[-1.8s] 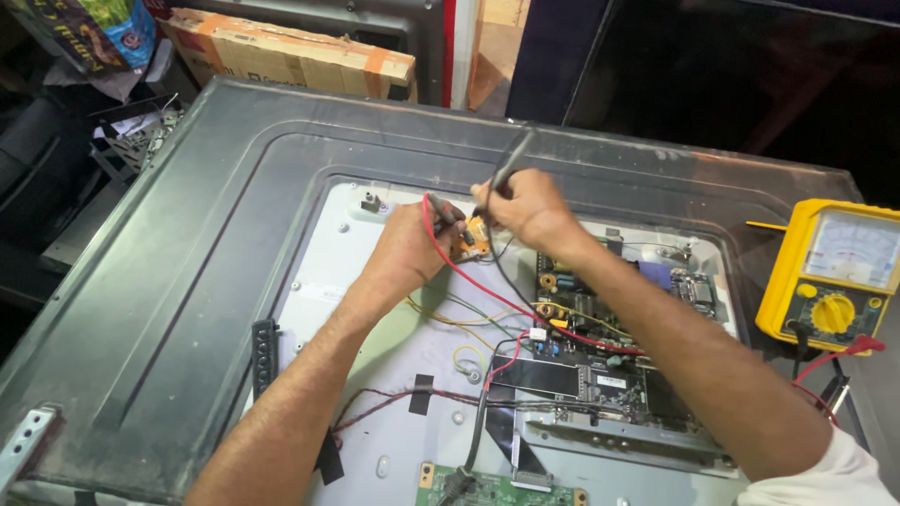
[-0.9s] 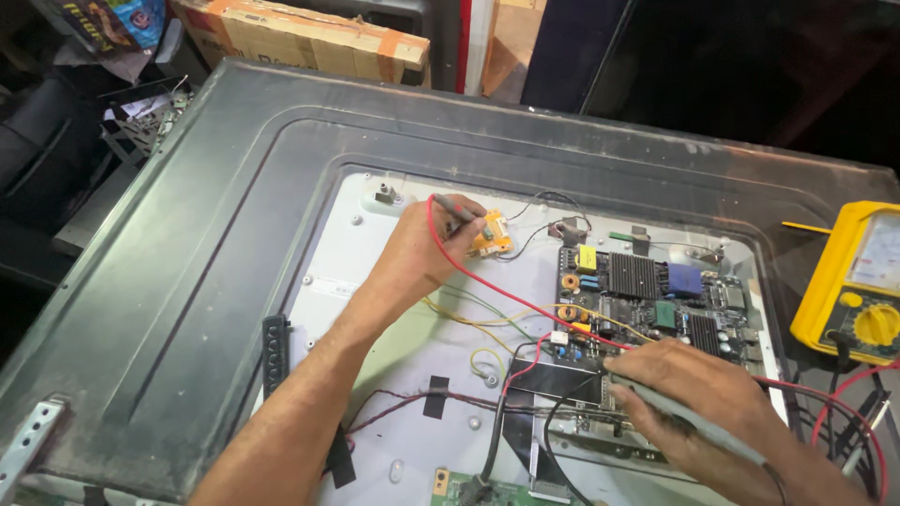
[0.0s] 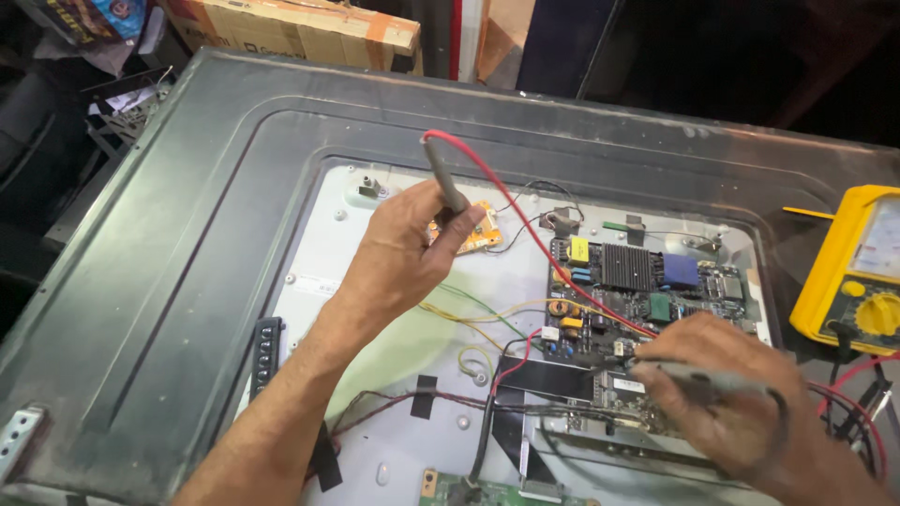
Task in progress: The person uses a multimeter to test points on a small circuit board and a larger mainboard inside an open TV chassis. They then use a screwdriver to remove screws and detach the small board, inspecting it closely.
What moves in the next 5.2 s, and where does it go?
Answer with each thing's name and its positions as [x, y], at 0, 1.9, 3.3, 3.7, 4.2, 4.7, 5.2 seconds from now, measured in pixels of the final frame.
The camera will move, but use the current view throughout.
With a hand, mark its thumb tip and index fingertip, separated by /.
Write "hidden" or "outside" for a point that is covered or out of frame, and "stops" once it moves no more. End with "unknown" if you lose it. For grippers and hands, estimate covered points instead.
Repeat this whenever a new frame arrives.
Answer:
screwdriver with orange-red handle: hidden outside outside outside outside [576, 107] [558, 113]
grey multimeter probe with red lead: [446, 180] hidden outside stops
grey multimeter probe with black lead: [695, 375] hidden [782, 501] stops
left hand: [482, 217]/[461, 220] outside outside [361, 454]/[373, 404] [526, 264]/[541, 237] [529, 231]/[527, 216] [517, 222]/[519, 211]
right hand: [642, 378]/[647, 352] outside outside outside outside [596, 60]/outside [569, 76]/outside

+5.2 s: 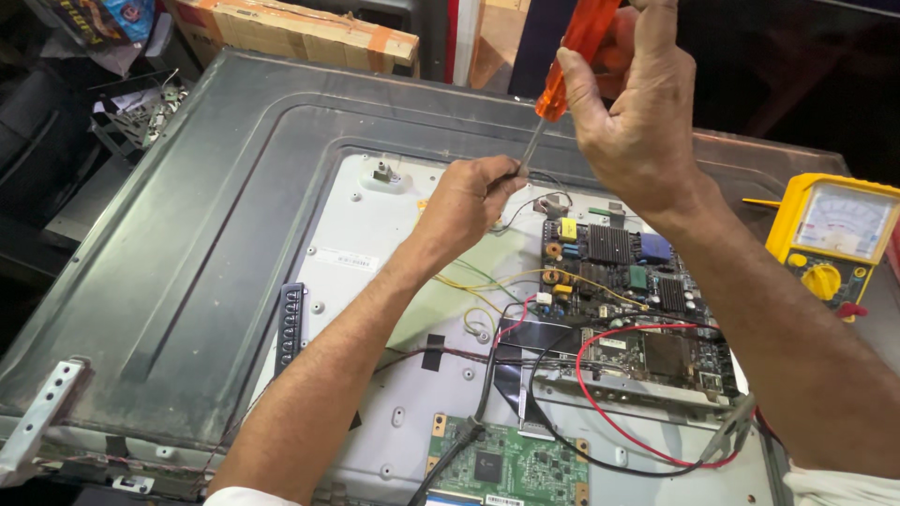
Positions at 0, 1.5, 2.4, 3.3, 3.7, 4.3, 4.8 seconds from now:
screwdriver with orange-red handle: [554, 98] [543, 96] [530, 98] [538, 101] [533, 108] [529, 105] [542, 100]
left hand: [522, 183]/[522, 176] [527, 176]/[528, 171] [530, 173]/[527, 166] [518, 186]/[526, 178] [517, 189]/[530, 177] [517, 190]/[520, 182] [506, 225]/[500, 215]
right hand: [569, 52]/outside outside [509, 129]/[513, 142] [522, 133]/[517, 135] [518, 135]/[518, 135] [515, 137]/[512, 134] [527, 126]/[511, 127]

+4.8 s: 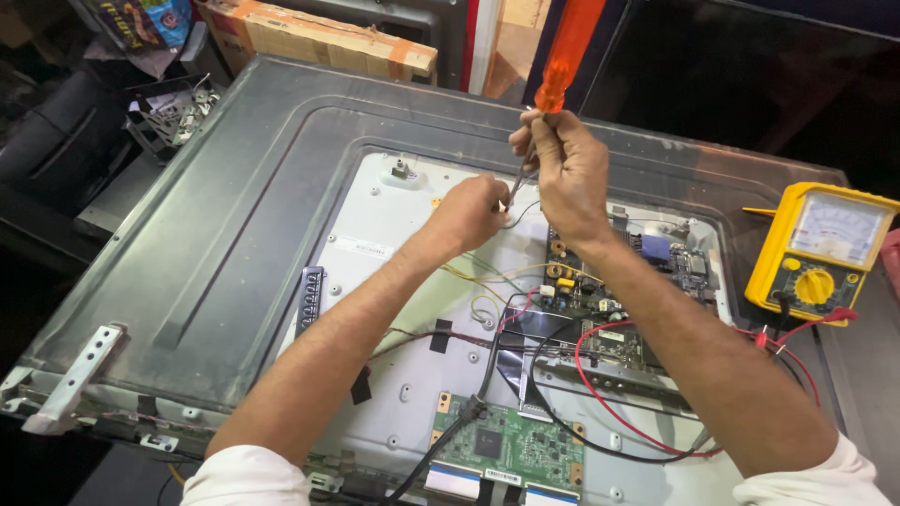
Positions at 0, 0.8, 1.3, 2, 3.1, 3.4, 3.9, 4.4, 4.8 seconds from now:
small orange circuit board: [480, 215] [480, 215] [480, 215] [448, 211] [571, 286] [600, 309] [614, 215] [662, 202] [682, 207]
screwdriver with orange-red handle: [548, 98] [542, 68] [395, 249] stops
thin black wire with connector: hidden hidden [534, 183] [534, 183] [534, 183] [534, 183] [553, 195] [581, 190] [560, 181]
left hand: [513, 216]/[508, 207] [391, 230]/[395, 227] [359, 222]/[357, 217] [416, 213]/[412, 203] [487, 281]/[480, 214] [515, 293]/[497, 230] [533, 231]/[518, 175] [556, 226]/[538, 175] [566, 252]/[549, 197]
right hand: [535, 121]/[521, 122] [510, 91]/[511, 102] [379, 269]/[400, 269] [486, 225]/[485, 166] [578, 262]/[571, 232] [565, 273]/[561, 242] [560, 200]/[560, 192] [594, 185]/[594, 185] [608, 219]/[609, 212]

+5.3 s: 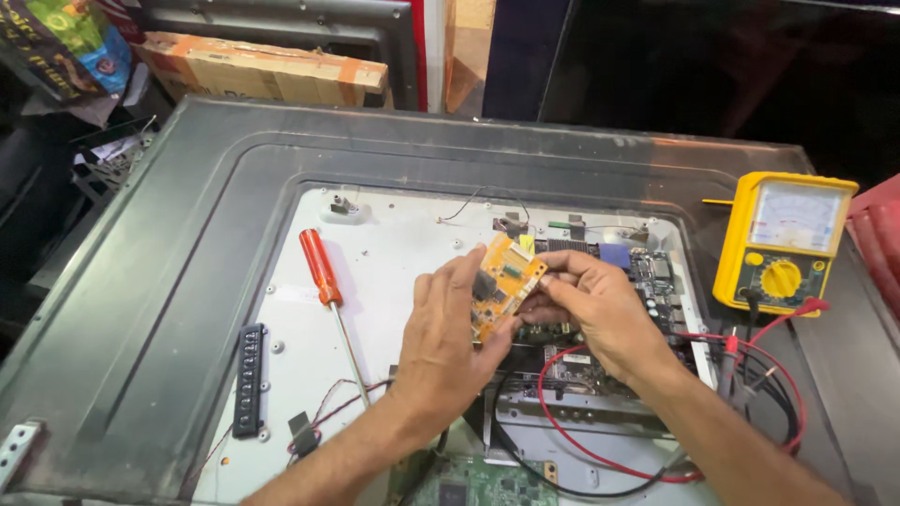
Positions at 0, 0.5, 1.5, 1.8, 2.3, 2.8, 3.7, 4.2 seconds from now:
small orange circuit board: [499, 287] [489, 280] [487, 285] [487, 285] [478, 284] [472, 297] [472, 284] [471, 285]
left hand: [507, 327]/[474, 244] [503, 326]/[454, 242] [495, 330]/[455, 248] [493, 327]/[458, 246] [485, 315]/[451, 255] [450, 258]/[471, 317] [435, 235]/[462, 297] [434, 236]/[461, 296]
right hand: [547, 273]/[525, 265] [538, 278]/[521, 265] [537, 277]/[521, 265] [536, 277]/[519, 267] [524, 288]/[514, 261] [514, 285]/[506, 258] [523, 283]/[507, 260] [522, 282]/[508, 262]

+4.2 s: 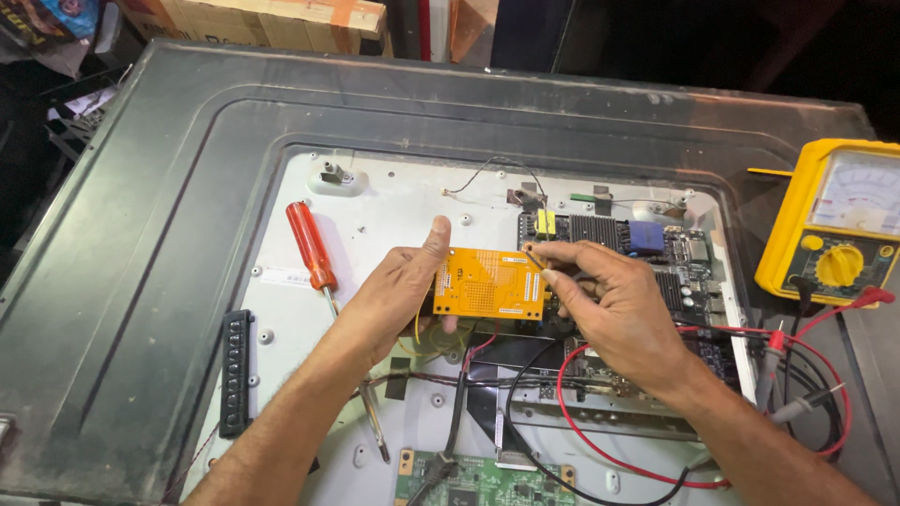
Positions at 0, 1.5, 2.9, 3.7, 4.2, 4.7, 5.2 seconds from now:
small orange circuit board: [488, 284] [490, 285] [500, 264] [505, 285] [508, 295] [535, 306] [513, 290]
left hand: [443, 223]/[474, 292] [447, 225]/[474, 294] [508, 321]/[465, 239] [510, 326]/[472, 267] [516, 333]/[486, 285] [535, 349]/[519, 300] [502, 309]/[497, 264]
right hand: [548, 279]/[531, 252] [549, 281]/[535, 253] [554, 276]/[541, 267] [551, 281]/[539, 270] [557, 281]/[536, 271] [556, 288]/[538, 280] [565, 271]/[540, 259]

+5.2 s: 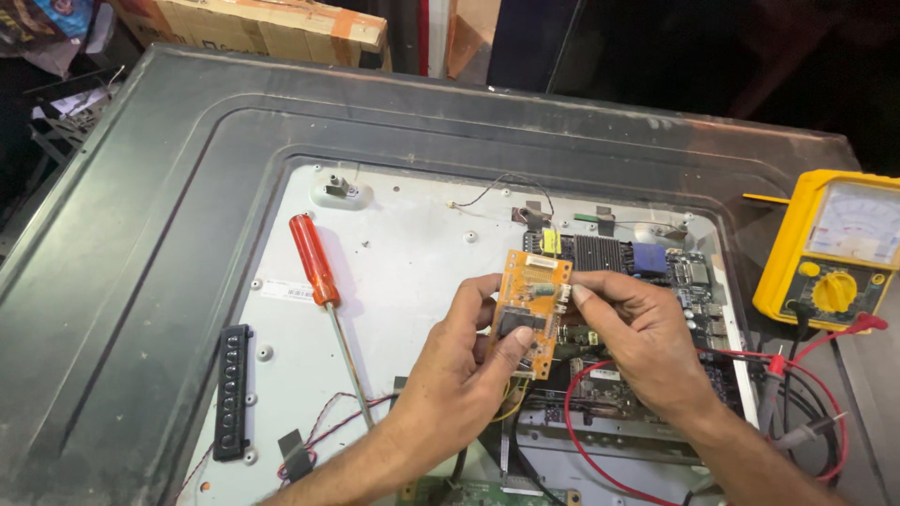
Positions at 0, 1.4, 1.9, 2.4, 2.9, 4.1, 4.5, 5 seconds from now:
small orange circuit board: [530, 313] [557, 319] [538, 312] [538, 307] [534, 304] [524, 296] stops
left hand: [523, 334]/[516, 287] [550, 361]/[543, 310] [527, 330]/[529, 294] [518, 325]/[529, 285] [510, 322]/[519, 279] [494, 315]/[507, 280] [487, 309]/[510, 280] [488, 312]/[509, 288]
right hand: [581, 295]/[554, 282] [579, 311]/[567, 298] [581, 324]/[568, 282] [586, 303]/[564, 278] [584, 298]/[563, 277] stops

